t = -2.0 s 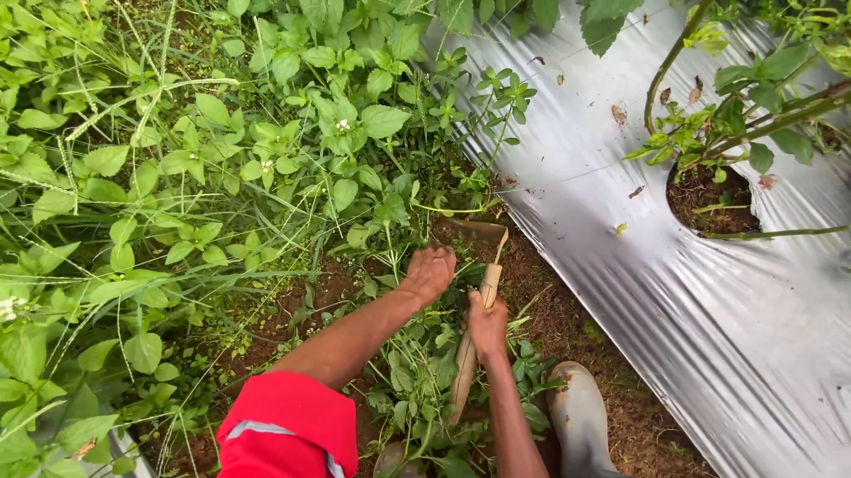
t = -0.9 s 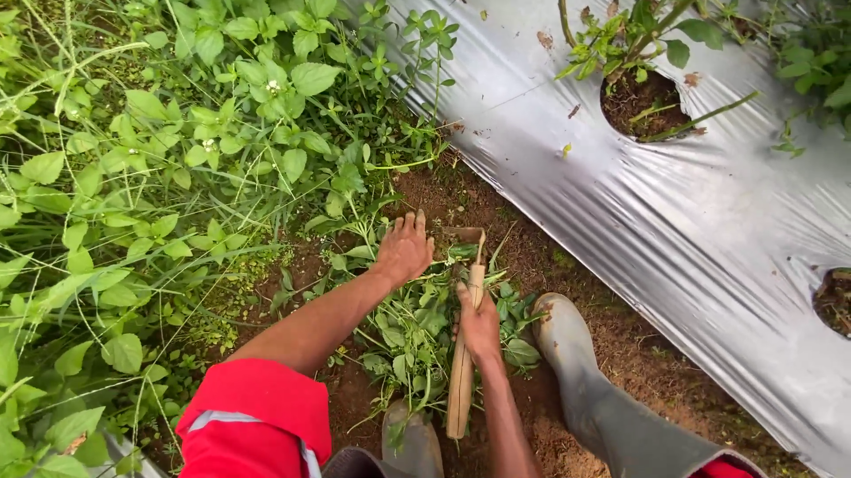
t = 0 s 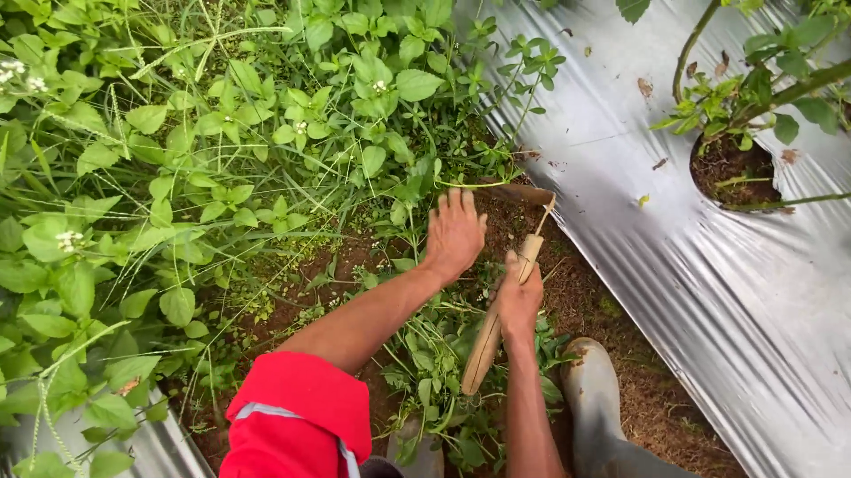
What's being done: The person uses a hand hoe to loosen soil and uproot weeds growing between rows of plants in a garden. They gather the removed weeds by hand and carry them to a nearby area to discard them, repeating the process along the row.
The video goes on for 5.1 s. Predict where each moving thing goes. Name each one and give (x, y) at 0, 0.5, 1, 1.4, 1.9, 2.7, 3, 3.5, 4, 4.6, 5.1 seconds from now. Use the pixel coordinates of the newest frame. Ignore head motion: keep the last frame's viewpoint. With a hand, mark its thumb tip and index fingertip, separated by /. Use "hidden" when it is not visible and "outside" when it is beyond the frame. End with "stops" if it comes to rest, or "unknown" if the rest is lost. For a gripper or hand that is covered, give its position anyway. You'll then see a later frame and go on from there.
hand hoe with wooden handle: (512, 284) (463, 263) (453, 281) (448, 290) (444, 303) (460, 276) (442, 301) (434, 323) (440, 326) (488, 322) (436, 288)
bunch of uprooted leafy weeds: (452, 353) (452, 353) (452, 353) (452, 353) (452, 353) (452, 353) (452, 353) (452, 353) (452, 353) (452, 353) (457, 386)
left hand: (482, 217)/(467, 198) (424, 233)/(423, 247) (423, 242)/(431, 256) (414, 256)/(410, 263) (417, 272)/(419, 262) (388, 288)/(387, 280) (397, 294)/(404, 277) (410, 268)/(412, 239) (403, 270)/(408, 247) (425, 290)/(419, 273) (414, 354)/(409, 367)
right hand: (514, 256)/(506, 270) (456, 231)/(452, 243) (450, 242)/(443, 257) (444, 256)/(439, 272) (435, 267)/(430, 286) (472, 239)/(456, 253) (444, 266)/(434, 281) (430, 287)/(424, 304) (434, 285)/(428, 305) (489, 285)/(480, 298) (437, 251)/(428, 266)

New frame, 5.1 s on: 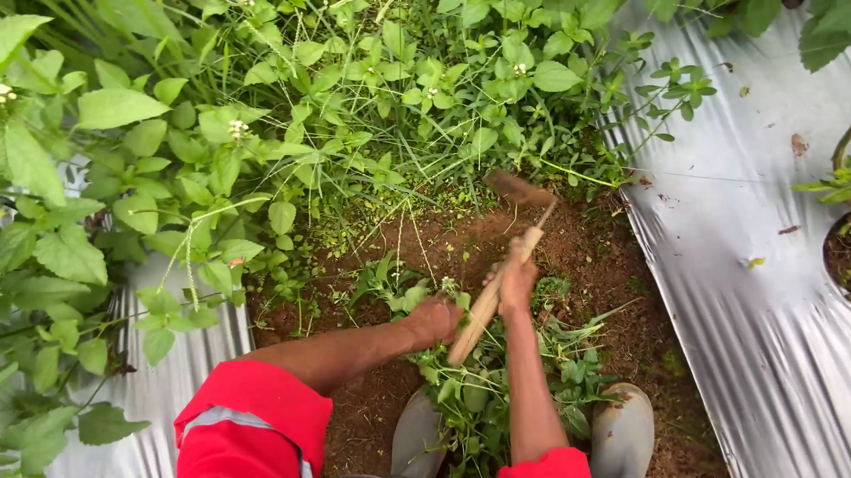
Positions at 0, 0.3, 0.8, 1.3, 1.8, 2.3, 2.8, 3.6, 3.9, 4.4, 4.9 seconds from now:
hand hoe with wooden handle: (501, 274) (504, 281) (495, 272) (478, 324) (512, 301) (521, 297) (536, 291) (380, 357) (379, 354) (387, 364) (394, 390)
bunch of uprooted leafy weeds: (489, 372) (489, 388) (489, 387) (484, 397) (502, 390) stops
left hand: (456, 330)/(448, 339) (437, 281)/(427, 257) (429, 313)/(422, 296) (455, 338)/(442, 305) (400, 287)/(374, 267) (444, 338)/(438, 330) (392, 329)/(380, 324) (319, 334)/(292, 332) (333, 341)/(344, 334) (351, 362)/(351, 359) (329, 377)/(304, 371)
right hand: (515, 239)/(501, 251) (514, 247)/(502, 262) (495, 236)/(490, 252) (456, 292)/(461, 309) (503, 266)/(504, 281) (509, 268)/(507, 280) (533, 253)/(531, 269) (364, 325)/(364, 333) (367, 325)/(369, 341) (374, 331)/(375, 344) (363, 362)/(378, 377)

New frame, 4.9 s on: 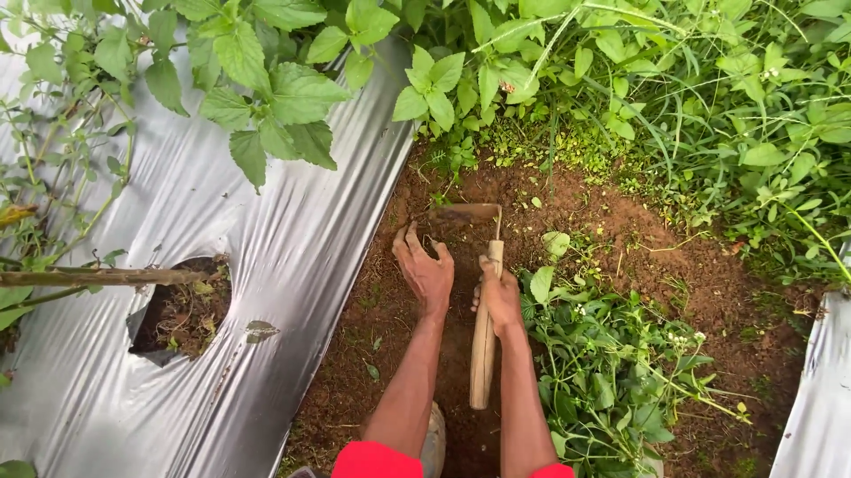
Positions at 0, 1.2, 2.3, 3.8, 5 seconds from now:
hand hoe with wooden handle: (488, 299) (675, 429) (571, 395) (693, 435) outside
bunch of uprooted leafy weeds: (598, 366) (609, 391) (599, 357) (631, 315) (631, 315)
left hand: (432, 248)/(416, 227) (574, 322)/(534, 287) (629, 389)/(554, 317) (653, 324)/(659, 294) (682, 402)/(698, 373)
right hand: (482, 256)/(477, 279) (720, 407)/(690, 411) (606, 374)/(585, 370) (730, 421)/(702, 420) (786, 476)/(751, 463)

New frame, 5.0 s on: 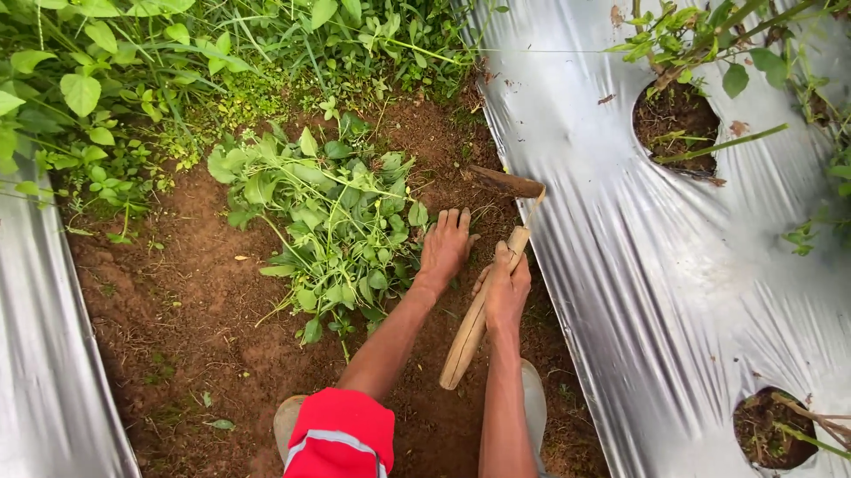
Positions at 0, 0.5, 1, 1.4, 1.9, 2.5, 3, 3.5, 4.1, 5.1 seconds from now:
hand hoe with wooden handle: (491, 281) (476, 255) (465, 299) (466, 292) (448, 287) (401, 261) (396, 296) (390, 313) (388, 326) (407, 357)
bunch of uprooted leafy weeds: (332, 219) (332, 219) (332, 219) (332, 219) (332, 219) (329, 219) (353, 222) (351, 229) (349, 229) (337, 193)
left hand: (474, 241)/(466, 211) (387, 198)/(390, 197) (456, 218)/(455, 195) (455, 234)/(450, 231) (427, 206)/(421, 205) (304, 198)/(256, 206) (351, 220)/(347, 238) (359, 218)/(332, 233) (366, 252)/(329, 248) (331, 250)/(328, 246)
right hand: (506, 245)/(495, 253) (487, 221)/(481, 226) (471, 271)/(480, 278) (467, 262)/(468, 275) (466, 260)/(455, 271) (426, 232)/(418, 243) (416, 260)/(413, 255) (408, 274)/(398, 280) (407, 282)/(410, 276) (425, 284)/(413, 287)

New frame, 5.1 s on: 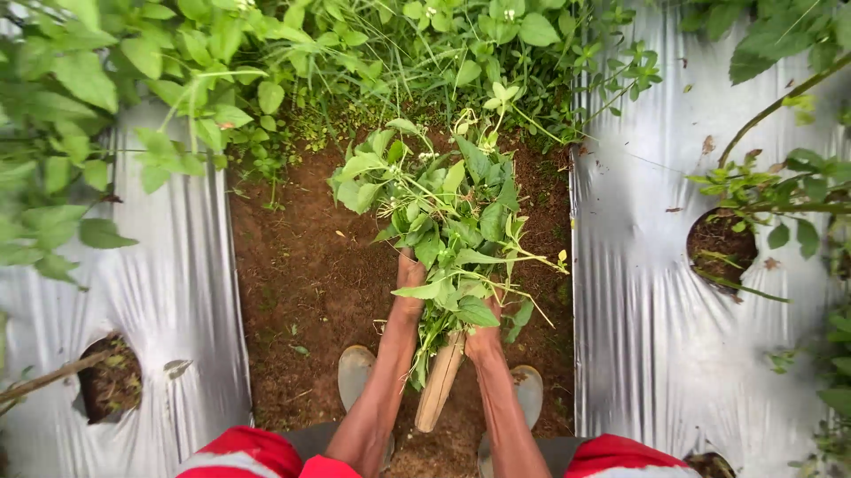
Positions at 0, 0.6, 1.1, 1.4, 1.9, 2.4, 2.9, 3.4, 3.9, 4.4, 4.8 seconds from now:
hand hoe with wooden handle: (455, 348) outside hidden hidden hidden outside outside hidden outside outside outside
left hand: (425, 262)/(421, 254) outside unknown
right hand: (483, 299)/(470, 295) outside unknown

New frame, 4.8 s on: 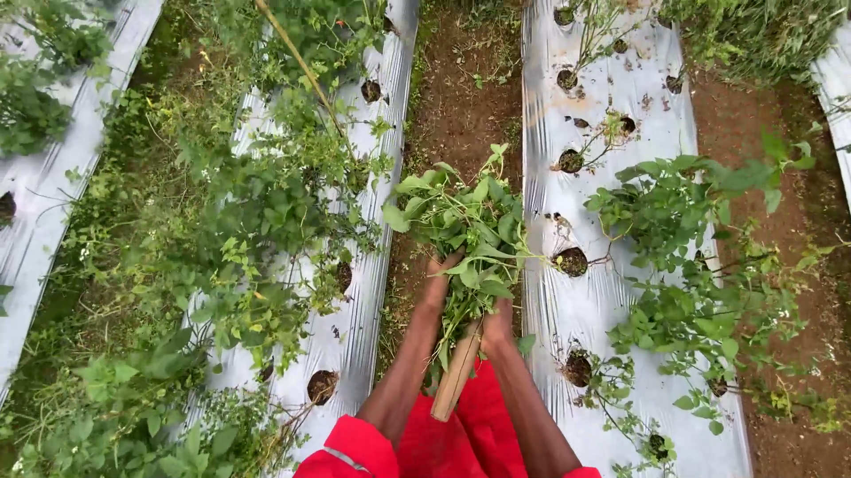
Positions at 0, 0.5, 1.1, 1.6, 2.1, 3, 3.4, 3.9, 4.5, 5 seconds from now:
hand hoe with wooden handle: (467, 345) (500, 166) (502, 46) outside outside outside outside outside outside outside
bunch of uprooted leafy weeds: (465, 232) (498, 72) outside outside outside outside outside stops
left hand: (453, 260)/(449, 256) (495, 71)/(488, 82) outside outside outside outside outside outside outside outside
right hand: (506, 288)/(502, 289) (533, 119)/(530, 132) (531, 11)/(526, 21) outside outside outside outside outside outside outside

